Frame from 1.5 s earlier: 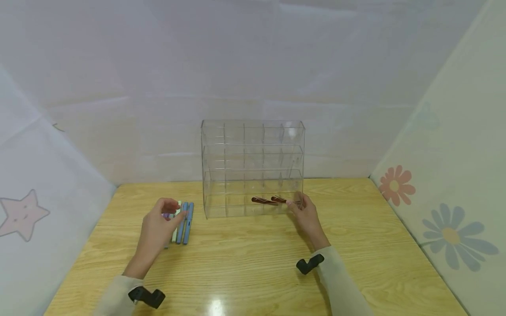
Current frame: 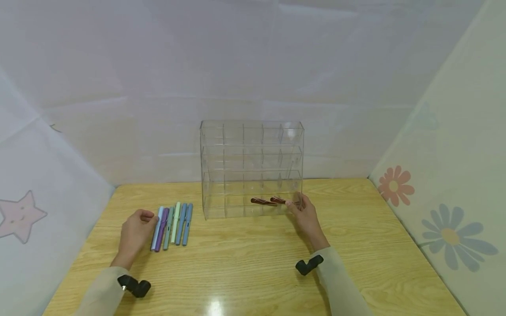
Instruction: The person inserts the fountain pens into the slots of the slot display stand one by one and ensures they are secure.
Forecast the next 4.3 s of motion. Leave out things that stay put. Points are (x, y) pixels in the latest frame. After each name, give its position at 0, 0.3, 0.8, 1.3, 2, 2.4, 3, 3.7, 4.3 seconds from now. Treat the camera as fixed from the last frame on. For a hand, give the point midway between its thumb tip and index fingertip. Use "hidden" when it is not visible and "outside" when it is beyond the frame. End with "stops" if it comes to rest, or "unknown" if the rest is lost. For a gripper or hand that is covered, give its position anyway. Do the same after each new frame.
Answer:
light blue fountain pen: (157, 228) (157, 228) (152, 230) (148, 231) (142, 228) (142, 221) (152, 208) (174, 198) (196, 190)
left hand: (148, 217) (150, 216) (148, 217) (149, 218) (143, 215) (140, 207) (150, 195) (164, 189) (184, 183)

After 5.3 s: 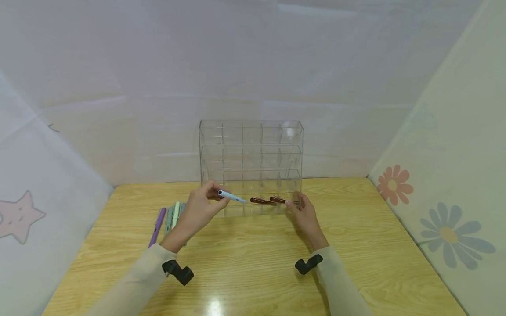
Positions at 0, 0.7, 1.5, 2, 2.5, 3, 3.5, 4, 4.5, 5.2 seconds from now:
light blue fountain pen: (232, 197) (236, 199) (242, 202) stops
left hand: (222, 196) (228, 199) (231, 203) (232, 204) (232, 200) (229, 201) (210, 201) (191, 199) (179, 201) (156, 208)

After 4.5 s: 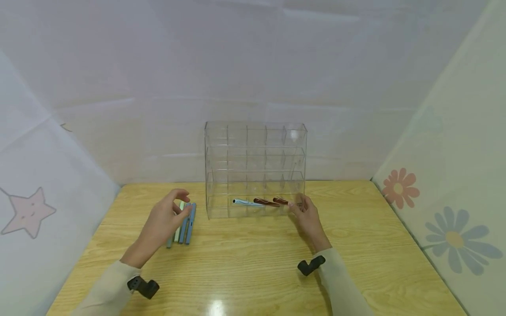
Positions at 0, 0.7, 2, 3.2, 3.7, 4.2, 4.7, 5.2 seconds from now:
purple fountain pen: (162, 229) (162, 229) (158, 231) (156, 215) (166, 207) (171, 203) (177, 201) (193, 199)
left hand: (184, 200) (162, 207) (155, 222) (150, 208) (159, 202) (163, 199) (170, 195) (184, 195)

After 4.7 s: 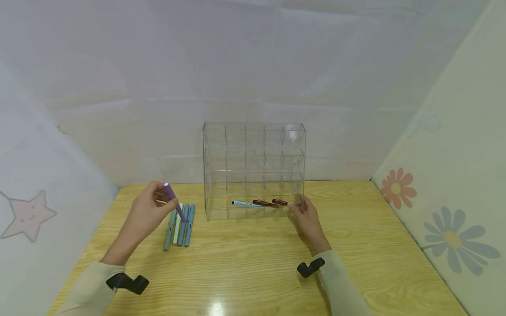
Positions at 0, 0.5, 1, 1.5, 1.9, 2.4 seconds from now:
purple fountain pen: (176, 203) (192, 201) (204, 198) (210, 197) (217, 198) (223, 201)
left hand: (168, 197) (182, 197) (194, 195) (200, 194) (207, 197) (215, 201)

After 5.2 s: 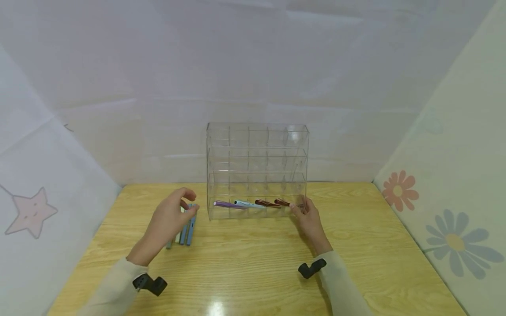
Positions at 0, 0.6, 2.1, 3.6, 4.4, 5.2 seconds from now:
gray-green fountain pen: (173, 224) (173, 224) (168, 218) (173, 204) (186, 196) (197, 198)
left hand: (190, 202) (170, 206) (161, 215) (163, 193) (175, 196) (186, 199)

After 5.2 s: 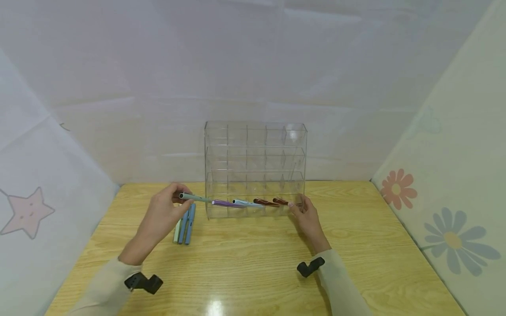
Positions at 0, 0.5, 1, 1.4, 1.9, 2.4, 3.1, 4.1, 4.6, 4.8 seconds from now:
gray-green fountain pen: (195, 197) (202, 201) (204, 203) (207, 204) stops
left hand: (185, 198) (192, 200) (196, 201) (198, 202) (199, 200) (199, 201) (178, 205) (171, 207) stops

